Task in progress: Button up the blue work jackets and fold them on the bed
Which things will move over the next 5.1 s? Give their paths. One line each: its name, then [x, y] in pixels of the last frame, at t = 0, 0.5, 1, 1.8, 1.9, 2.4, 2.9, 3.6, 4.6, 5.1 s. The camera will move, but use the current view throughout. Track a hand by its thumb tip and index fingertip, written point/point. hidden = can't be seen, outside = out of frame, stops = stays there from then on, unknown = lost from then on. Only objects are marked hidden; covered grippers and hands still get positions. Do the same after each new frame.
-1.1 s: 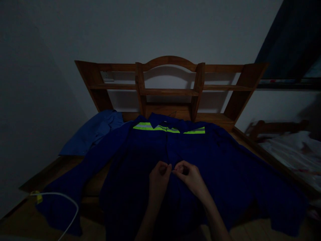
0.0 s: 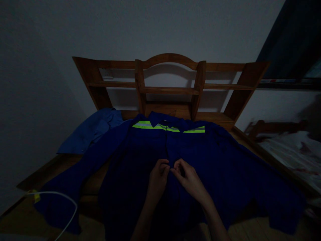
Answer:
dark blue work jacket with reflective stripes: [169, 174] [168, 175] [168, 174] [168, 175] [168, 176] [169, 168] [170, 160] [167, 166] [168, 166] [169, 164]
left hand: [169, 167]/[169, 163] [172, 171]/[171, 162] [172, 170]/[171, 165] [167, 166]/[167, 167] [133, 159]/[131, 156] [120, 160]/[116, 160] [123, 133]/[116, 130] [133, 194]/[147, 178] [170, 171]/[171, 165] [169, 172]/[169, 170]
right hand: [174, 170]/[175, 170] [177, 167]/[176, 171] [178, 165]/[178, 171] [182, 165]/[180, 167] [208, 158]/[207, 157] unknown

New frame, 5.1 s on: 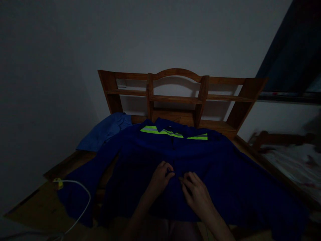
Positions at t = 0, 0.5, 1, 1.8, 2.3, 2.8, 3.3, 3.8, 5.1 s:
left hand: [173, 174]/[173, 172] [175, 174]/[177, 175] [176, 174]/[177, 174] [175, 178]/[172, 177] [176, 179]/[175, 178] [181, 180]/[177, 176] [182, 179]/[177, 182] [179, 179]/[178, 179] [179, 174]/[175, 180]
right hand: [185, 184]/[178, 177] [185, 176]/[180, 174] [181, 176]/[182, 175] [181, 178]/[181, 178] [181, 176]/[181, 177] [183, 174]/[183, 177] [182, 173]/[183, 175] [182, 173]/[182, 175] [186, 168]/[184, 169]

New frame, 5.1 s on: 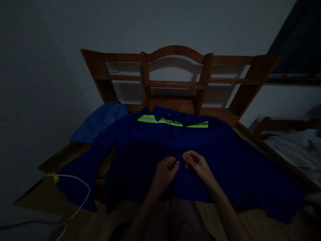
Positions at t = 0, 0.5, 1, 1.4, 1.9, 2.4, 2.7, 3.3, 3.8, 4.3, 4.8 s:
left hand: [178, 163]/[175, 168] [175, 158]/[175, 160] [167, 204]/[172, 202] [174, 209]/[179, 204] [172, 208]/[175, 201] unknown
right hand: [185, 156]/[184, 157] [180, 201]/[177, 183] [181, 196]/[176, 181] [179, 192]/[177, 174] [185, 196]/[177, 170] [193, 183]/[196, 177] [194, 182]/[200, 182] [191, 182]/[189, 179] [189, 183]/[184, 186] [187, 186]/[182, 180] [180, 188]/[180, 187]

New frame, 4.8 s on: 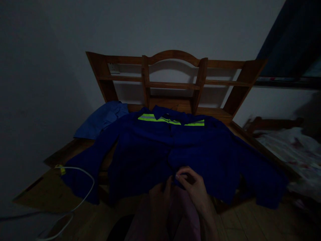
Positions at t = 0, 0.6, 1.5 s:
left hand: [171, 179]/[173, 182] [176, 179]/[175, 181] [173, 176]/[172, 175]

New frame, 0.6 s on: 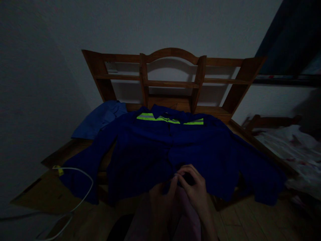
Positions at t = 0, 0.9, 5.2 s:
dark blue work jacket with reflective stripes: [170, 149] [170, 148] [167, 164]
left hand: [175, 178]/[174, 180] [172, 175]/[171, 174] [161, 157]/[163, 151]
right hand: [180, 175]/[180, 176] [178, 176]/[179, 179] [245, 183]/[242, 185]

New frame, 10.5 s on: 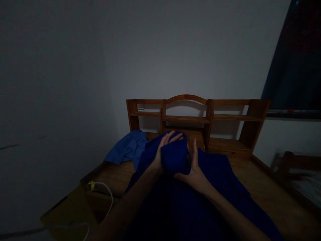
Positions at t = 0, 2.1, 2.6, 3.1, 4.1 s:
dark blue work jacket with reflective stripes: [188, 189] hidden [181, 188] [181, 191] [179, 193]

